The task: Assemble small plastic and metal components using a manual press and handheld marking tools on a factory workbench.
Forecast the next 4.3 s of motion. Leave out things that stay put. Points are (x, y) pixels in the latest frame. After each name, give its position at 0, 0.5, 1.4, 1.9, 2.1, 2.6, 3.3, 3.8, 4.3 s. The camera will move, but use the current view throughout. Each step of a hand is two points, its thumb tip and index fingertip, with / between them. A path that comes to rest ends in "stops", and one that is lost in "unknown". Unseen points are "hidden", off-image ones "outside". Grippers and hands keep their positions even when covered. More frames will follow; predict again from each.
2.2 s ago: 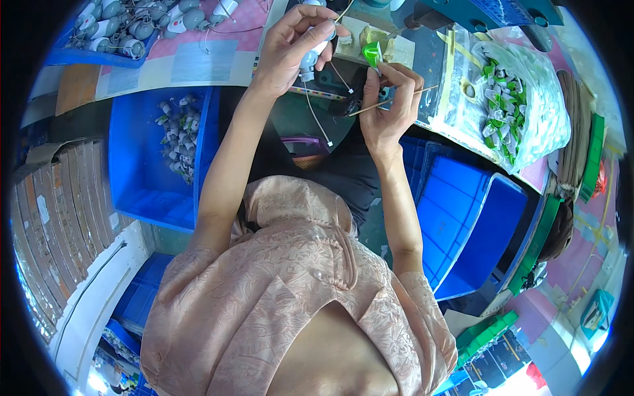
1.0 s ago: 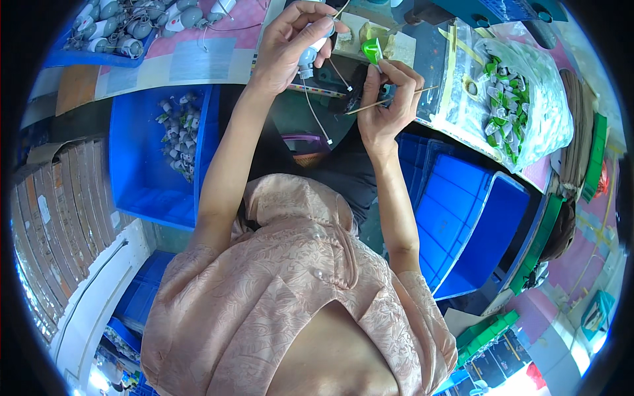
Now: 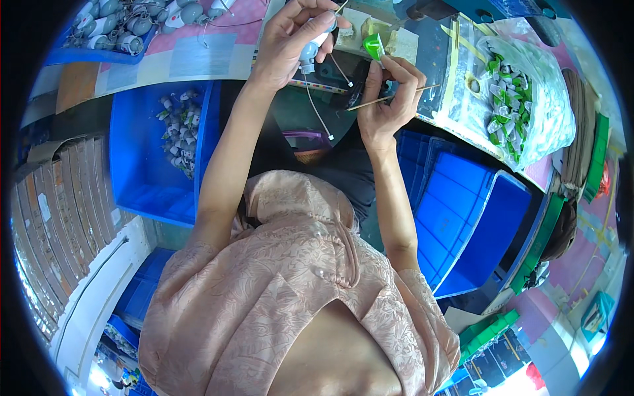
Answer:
grey and white plastic body with wires: (312, 46) (313, 48) (315, 54) (314, 66) (315, 66) (344, 76) (339, 53) (336, 39) (339, 29)
small green and white plastic piece: (373, 47) (373, 47) (381, 28) (379, 34) stops
thin wooden stick: (393, 97) (393, 96) (391, 66) (428, 66) (442, 67) (472, 70) (425, 34) hidden hidden
right hand: (374, 66)/(384, 58) (374, 65)/(384, 58) (373, 46)/(379, 37) (498, 89)/(488, 96) (489, 83)/(483, 92) (478, 55)/(457, 63) (399, 25)/(395, 31) unknown

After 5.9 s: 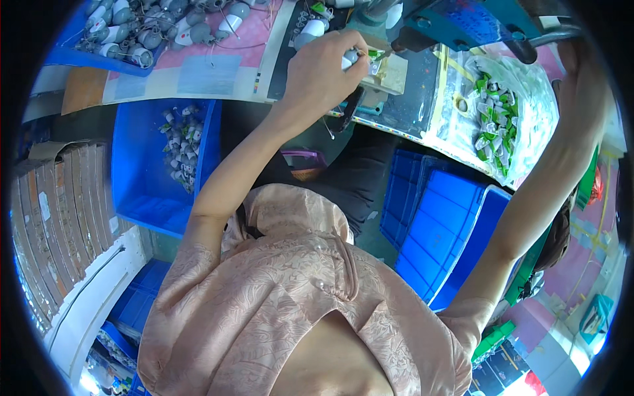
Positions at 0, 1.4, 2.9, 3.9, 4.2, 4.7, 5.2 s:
grey and white plastic body with wires: (349, 58) (268, 27) stops
grey and white plastic body with wires: hidden (320, 59) (326, 85) stops
thin wooden stick: hidden hidden (402, 109) (393, 107) stops
left hand: (366, 59)/(360, 54) (342, 27)/(361, 30) (354, 62)/(351, 61) unknown

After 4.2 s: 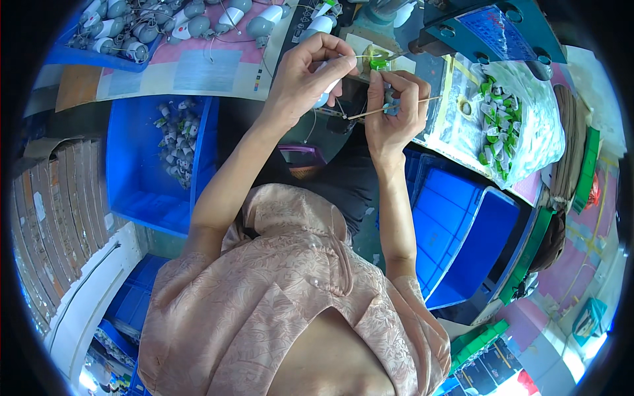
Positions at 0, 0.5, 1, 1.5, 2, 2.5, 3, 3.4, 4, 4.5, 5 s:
grey and white plastic body with wires: (326, 86) (325, 87) (325, 87) (325, 86) (324, 70) (326, 72) (343, 96) (345, 100) (349, 106) (352, 111) (353, 110)
thin wooden stick: (394, 108) (389, 111) (390, 108) (380, 100) (415, 98) (447, 98) (476, 99) (433, 72) (427, 68) stops
left hand: (352, 60)/(351, 58) (351, 60)/(350, 58) (353, 61)/(350, 59) (354, 62)/(356, 58) (357, 66)/(354, 60) (354, 65)/(351, 60) (371, 91)/(368, 84) (371, 108)/(369, 102) stops
right hand: (372, 78)/(385, 76) (367, 81)/(379, 81) (366, 79)/(381, 75) (370, 79)/(377, 64) (499, 108)/(480, 103) (482, 105)/(473, 115) (489, 88)/(469, 97) (417, 48)/(401, 69) (408, 49)/(398, 66) stops

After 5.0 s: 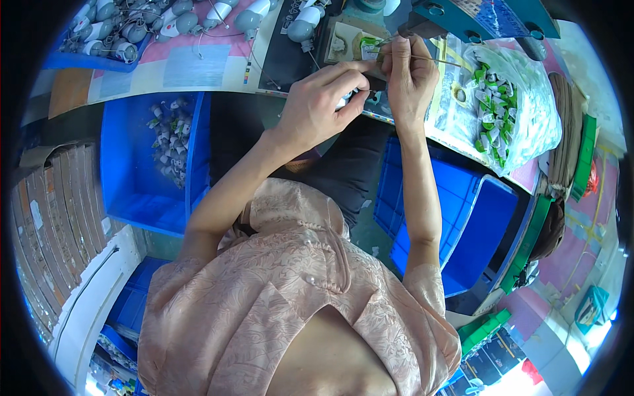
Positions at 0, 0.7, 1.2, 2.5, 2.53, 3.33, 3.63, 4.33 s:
thin wooden stick: (420, 57) (419, 59) (418, 58) (425, 52) (425, 52) (448, 70) (456, 77) (418, 50)
right hand: (400, 35)/(384, 51) (401, 34)/(390, 58) (402, 35)/(390, 56) (398, 35)/(394, 55) (402, 34)/(394, 54) (477, 86)/(468, 95) (466, 61)/(443, 73) (394, 31)/(385, 56)

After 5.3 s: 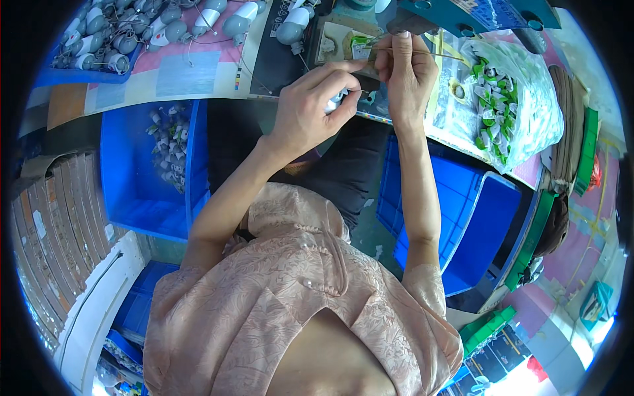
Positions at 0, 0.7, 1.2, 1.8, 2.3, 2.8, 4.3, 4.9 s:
thin wooden stick: (416, 52) (416, 58) (418, 58) (419, 59) (418, 58) (417, 59) (417, 62) (458, 76)

